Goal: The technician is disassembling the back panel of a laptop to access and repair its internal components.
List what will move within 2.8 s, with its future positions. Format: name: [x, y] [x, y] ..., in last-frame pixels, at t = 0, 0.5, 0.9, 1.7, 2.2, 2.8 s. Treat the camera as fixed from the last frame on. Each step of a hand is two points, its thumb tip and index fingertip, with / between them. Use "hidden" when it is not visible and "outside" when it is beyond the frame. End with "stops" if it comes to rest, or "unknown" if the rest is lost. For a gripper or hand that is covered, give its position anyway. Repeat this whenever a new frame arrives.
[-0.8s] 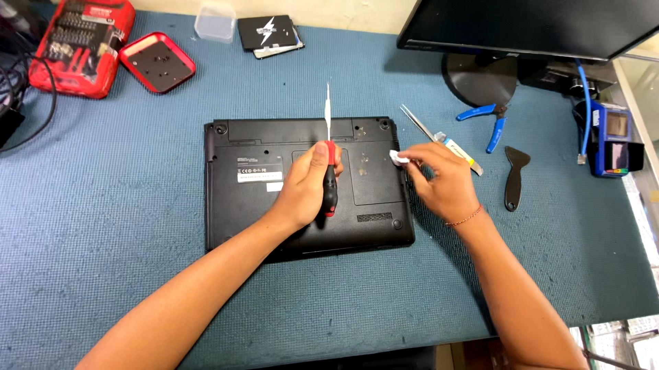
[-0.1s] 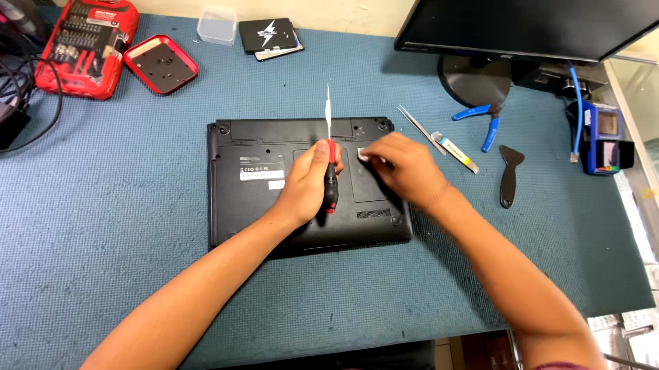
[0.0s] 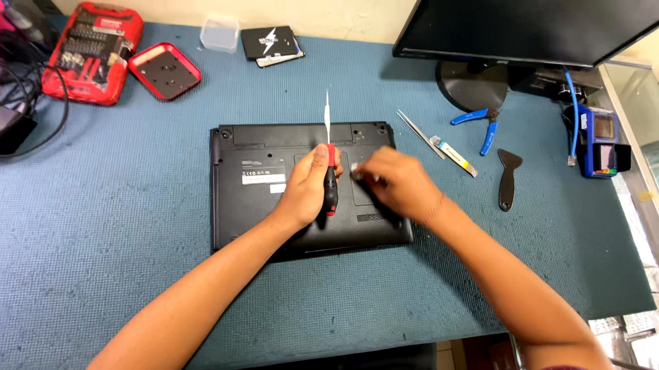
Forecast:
small white tissue wad: [355, 171] [369, 152] [357, 177] [354, 139] [365, 123] [350, 149]
right hand: [366, 171]/[361, 169] [369, 156]/[365, 152] [362, 173]/[355, 169] [359, 144]/[355, 136] [364, 135]/[356, 125] [363, 145]/[349, 123]

